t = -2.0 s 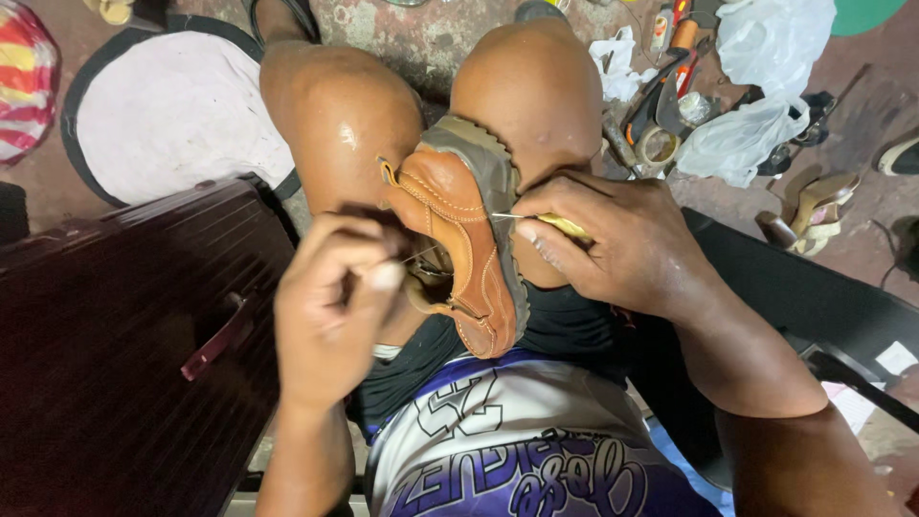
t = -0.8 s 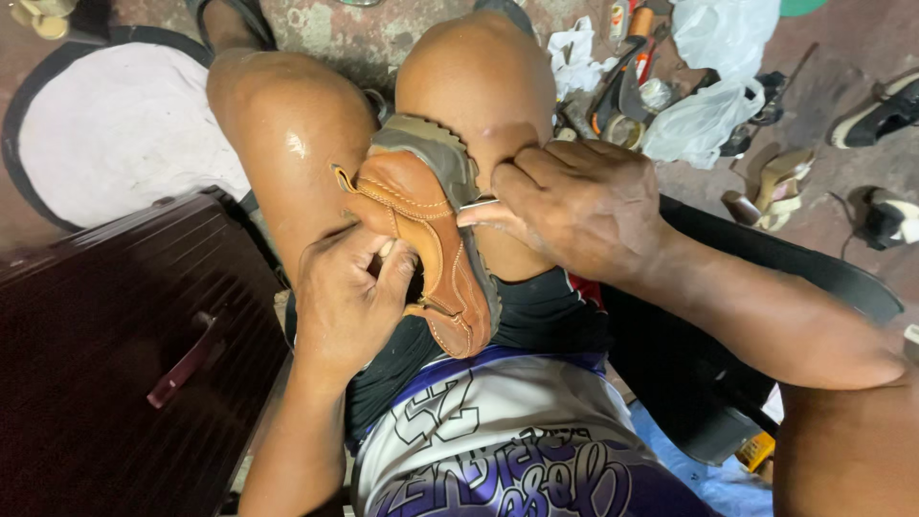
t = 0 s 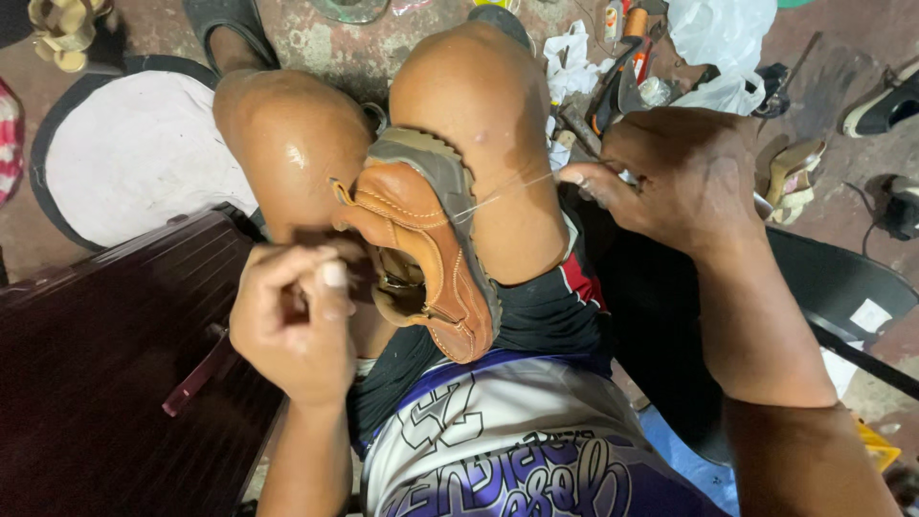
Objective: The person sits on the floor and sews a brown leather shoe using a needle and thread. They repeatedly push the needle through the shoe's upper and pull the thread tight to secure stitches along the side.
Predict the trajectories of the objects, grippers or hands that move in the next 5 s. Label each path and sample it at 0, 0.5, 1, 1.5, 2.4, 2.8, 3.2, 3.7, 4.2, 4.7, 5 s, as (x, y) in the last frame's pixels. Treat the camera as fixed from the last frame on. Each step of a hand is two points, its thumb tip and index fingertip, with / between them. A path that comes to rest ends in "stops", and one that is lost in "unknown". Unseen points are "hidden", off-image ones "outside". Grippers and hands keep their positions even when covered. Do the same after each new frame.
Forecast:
brown leather shoe: (425, 244) (427, 204) (445, 227) (413, 215) (414, 226) (414, 240) (423, 249) (420, 246) (418, 244) (425, 242) (425, 240)
sewing awl: (610, 169) (576, 218) (542, 227) hidden hidden hidden (516, 238) (525, 251) (492, 238) (525, 247) (513, 237)
sewing thread: (510, 191) (520, 217) (484, 225) (470, 246) (477, 279) (517, 215) (459, 241) (465, 220) (298, 265) (469, 230) (473, 236)
left hand: (339, 255)/(332, 251) (512, 237)/(505, 221) (443, 272)/(435, 214) (499, 277)/(451, 165) (484, 305)/(495, 189) (495, 312)/(476, 183) (494, 294)/(436, 161) (387, 273)/(379, 263) (217, 270)/(199, 329) (406, 261)/(388, 252) (390, 249)/(369, 286)
right hand: (555, 177)/(617, 170) (524, 230)/(590, 214) (501, 234)/(512, 215) (503, 204)/(506, 192) unknown

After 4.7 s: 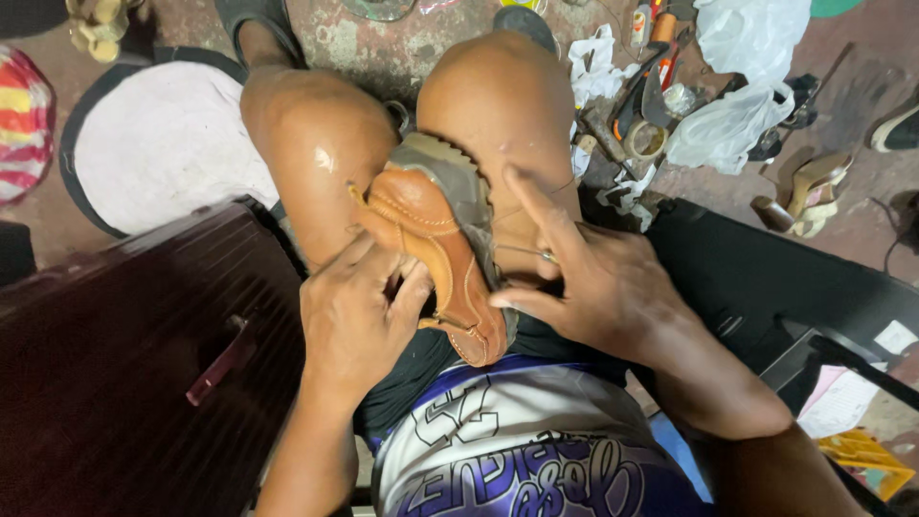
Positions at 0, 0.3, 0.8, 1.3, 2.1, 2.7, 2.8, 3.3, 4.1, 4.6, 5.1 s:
brown leather shoe: (442, 247) (443, 245) (439, 243) (424, 250) (455, 261) (439, 260) (438, 260) (435, 256) (412, 246) (432, 277) (448, 282)
sewing awl: (540, 254) (528, 244) (565, 215) (474, 242) (578, 245) (476, 240) (471, 241) (467, 234) hidden hidden (542, 227)
sewing thread: (485, 237) (489, 242) (498, 226) (523, 153) (527, 184) (527, 184) (527, 184) (527, 184) (527, 184) (430, 230) (326, 280)
left hand: (423, 265)/(406, 256) (408, 253)/(387, 289) (414, 262)/(409, 225) (420, 269)/(400, 294) (424, 292)/(403, 251) (407, 246)/(408, 221) (407, 247)/(409, 222) (413, 245)/(412, 231) (413, 241)/(408, 235) (421, 257)/(413, 253) (227, 301)/(215, 302)
right hand: (496, 307)/(517, 167) (489, 278)/(512, 191) (519, 218)/(537, 238) (417, 228)/(450, 236) (559, 228)/(545, 205) (506, 255)/(481, 229) (505, 256)/(480, 231) (497, 257)/(477, 226) (472, 252)/(473, 233) (458, 238)/(471, 222) (514, 230)/(514, 210)

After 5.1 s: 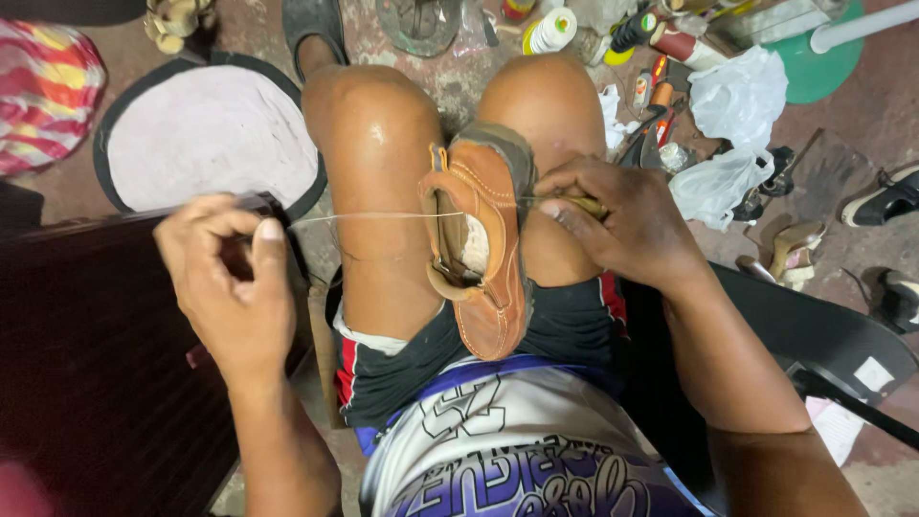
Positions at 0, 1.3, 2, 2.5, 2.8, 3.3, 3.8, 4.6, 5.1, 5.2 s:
brown leather shoe: (482, 241) (476, 216) (478, 226) (485, 211) (478, 181) (508, 203) (493, 186) (486, 219) (476, 189) (466, 194)
sewing awl: (574, 204) (512, 185) (545, 181) (633, 198) (623, 218) (602, 211) (599, 212) (536, 189) (630, 238) (647, 237)
sewing thread: (373, 217) (442, 195) (450, 204) (543, 175) (548, 207) (539, 182) (539, 201) (502, 191) (570, 231) (568, 241)
left hand: (277, 222)/(266, 220) (453, 205)/(449, 200) (456, 214)/(454, 206) (451, 207)/(438, 190) (546, 209)/(546, 182) (512, 207)/(514, 173) (546, 194)/(547, 171) (489, 189)/(486, 199) (528, 246)/(529, 152) (531, 247)/(538, 148)
right hand: (548, 204)/(550, 187) (525, 197)/(535, 178) (514, 204)/(580, 183) (582, 188)/(630, 188) (570, 217)/(618, 208) (551, 214)/(583, 209) (556, 212)/(587, 211) (519, 201)/(540, 169) (589, 243)/(591, 221) (596, 243)/(601, 217)

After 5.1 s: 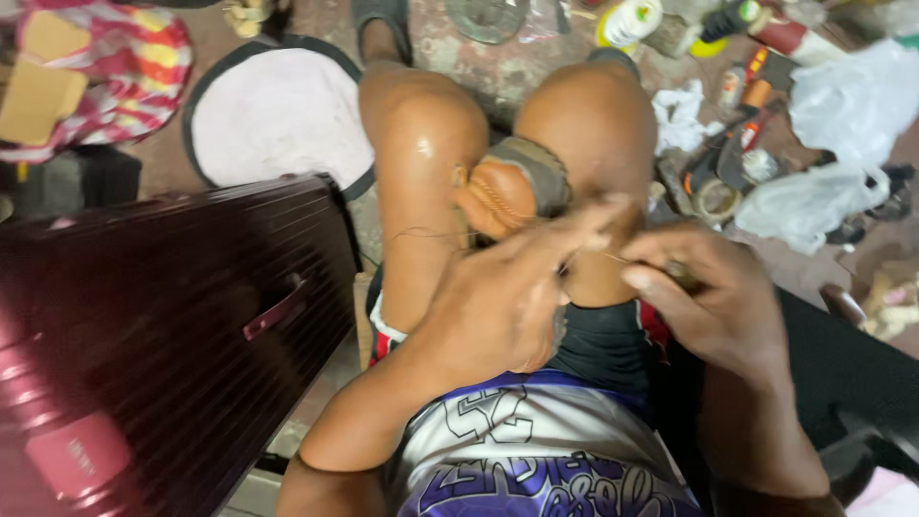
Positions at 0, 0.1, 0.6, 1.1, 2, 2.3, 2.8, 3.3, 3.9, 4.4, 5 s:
brown leather shoe: (514, 215) (503, 218) (492, 226) (500, 224) (513, 242) (503, 236) (504, 231) (510, 235) (512, 232) (512, 236) (498, 227)
sewing awl: (675, 271) (693, 275) hidden hidden (640, 245) (565, 230) (573, 227) (576, 230) (606, 248) (582, 245) (559, 227)
sewing thread: (610, 257) (603, 270) (599, 231) (568, 264) (583, 203) (540, 210) (391, 243) (416, 189) (415, 189) (559, 234) (608, 160)
left hand: (561, 278)/(571, 186) (564, 278)/(579, 184) (570, 291)/(559, 176) (570, 294)/(573, 168) (473, 244)/(474, 225) (468, 240)/(423, 269) (313, 204)/(306, 215) (486, 227)/(476, 221) (481, 228)/(452, 242) (472, 227)/(446, 253) (490, 237)/(476, 239)
right hand: (630, 271)/(635, 249) (637, 275)/(645, 249) (736, 150)/(744, 149) outside (634, 247)/(612, 193) (493, 264)/(535, 175) (496, 255)/(546, 174) (502, 264)/(546, 176) (546, 298)/(607, 162) (568, 254)/(590, 243) (506, 209)/(532, 218)

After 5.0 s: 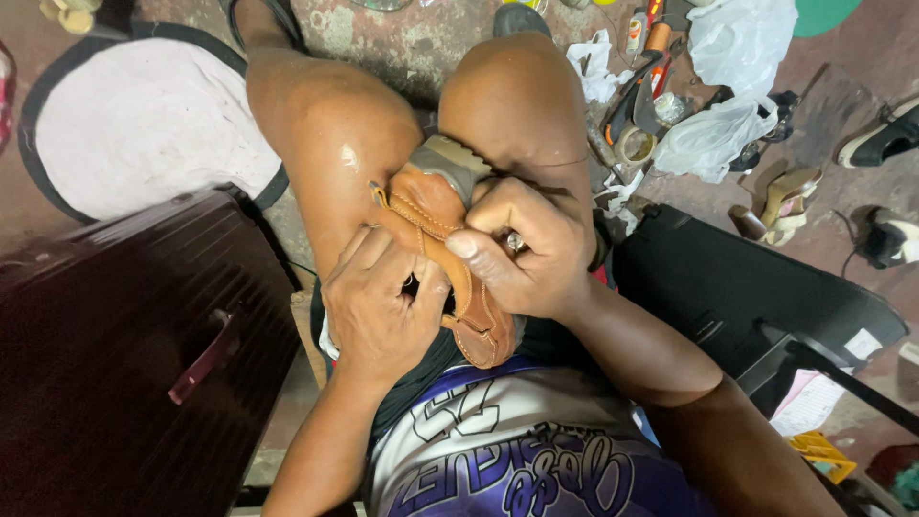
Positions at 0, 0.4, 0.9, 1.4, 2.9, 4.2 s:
brown leather shoe: (448, 250) (452, 261) (469, 256) (464, 255) (446, 265) (466, 249)
sewing awl: (513, 243) (511, 230) (617, 177) (542, 247) (506, 223) hidden
sewing thread: (553, 165) (421, 238) (554, 183) (572, 185) (309, 259) (427, 239)
left hand: (441, 259)/(426, 264) (425, 267)/(409, 283) (359, 287)/(354, 253) (434, 235)/(438, 215) (418, 257)/(405, 256) (431, 249)/(444, 237)
right hand: (453, 234)/(483, 236) (462, 217)/(488, 227) (641, 176)/(618, 154) (527, 240)/(511, 217) (489, 226)/(505, 208) (527, 238)/(534, 214)

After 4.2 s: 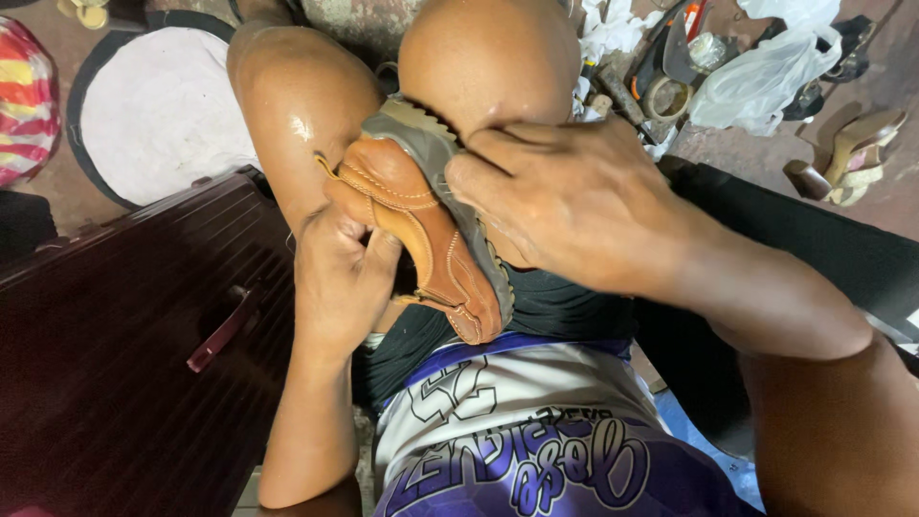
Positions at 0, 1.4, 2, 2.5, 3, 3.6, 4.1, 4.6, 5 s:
brown leather shoe: (428, 223) (460, 239) (422, 214) (450, 251) (385, 242) (423, 205) (424, 207) (411, 236) (407, 241)
sewing awl: hidden (673, 136) (591, 197) (502, 197) (601, 232) hidden hidden (522, 195) (529, 199)
sewing thread: (373, 213) (544, 153) (500, 187) (456, 215) (373, 226) (300, 235) (321, 233) (458, 199) (462, 169)
left hand: (392, 225)/(405, 211) (350, 221)/(350, 204) (500, 212)/(484, 184) (421, 206)/(417, 198) (442, 264)/(425, 187) (505, 242)/(419, 146) (493, 247)/(407, 134) (477, 245)/(397, 125) (331, 249)/(337, 222)
right hand: (473, 205)/(475, 178) (593, 134)/(669, 142) (524, 200)/(597, 187) (467, 236)/(489, 178) (544, 247)/(550, 238) (476, 177)/(464, 149) (471, 145)/(449, 107) (561, 171)/(546, 122) (502, 221)/(487, 140)

